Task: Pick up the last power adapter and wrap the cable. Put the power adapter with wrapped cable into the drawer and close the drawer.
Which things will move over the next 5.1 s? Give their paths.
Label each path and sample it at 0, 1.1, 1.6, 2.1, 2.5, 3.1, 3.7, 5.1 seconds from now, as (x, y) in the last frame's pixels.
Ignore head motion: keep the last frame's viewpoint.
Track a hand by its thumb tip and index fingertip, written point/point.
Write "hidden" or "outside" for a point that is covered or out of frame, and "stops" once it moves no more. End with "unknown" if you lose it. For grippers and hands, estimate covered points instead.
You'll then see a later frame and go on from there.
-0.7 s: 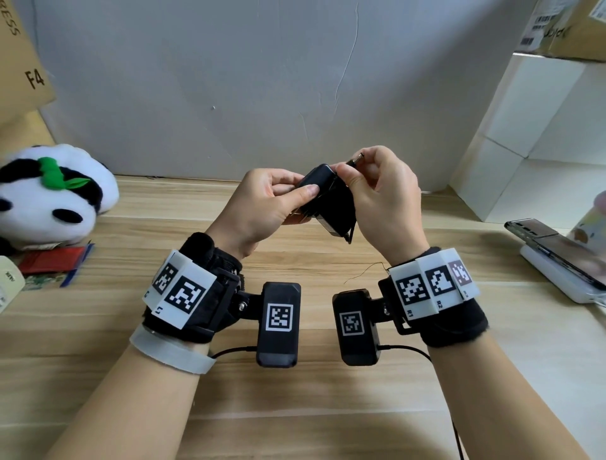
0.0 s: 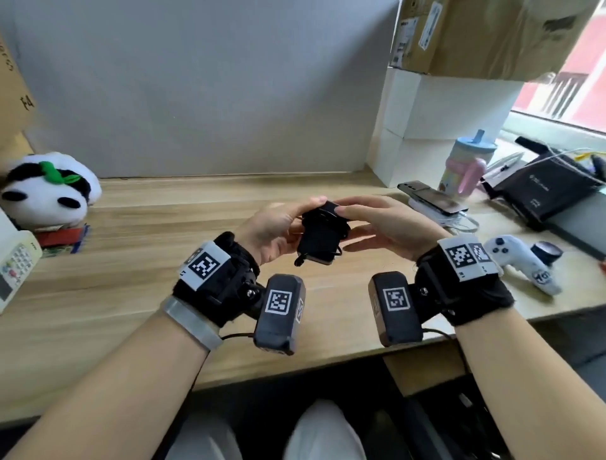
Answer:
black power adapter with cable: (321, 234) outside outside outside outside outside hidden hidden
dark drawer with wooden front: hidden outside outside outside outside outside (519, 444) (481, 386)
left hand: (325, 201)/(324, 213) (482, 443)/(482, 448) (458, 455)/(461, 456) (444, 443)/(432, 436) (452, 445)/(441, 447) (430, 422)/(439, 433) (419, 427)/(428, 450) (392, 369)/(396, 382)
right hand: (332, 208)/(322, 209) outside unknown

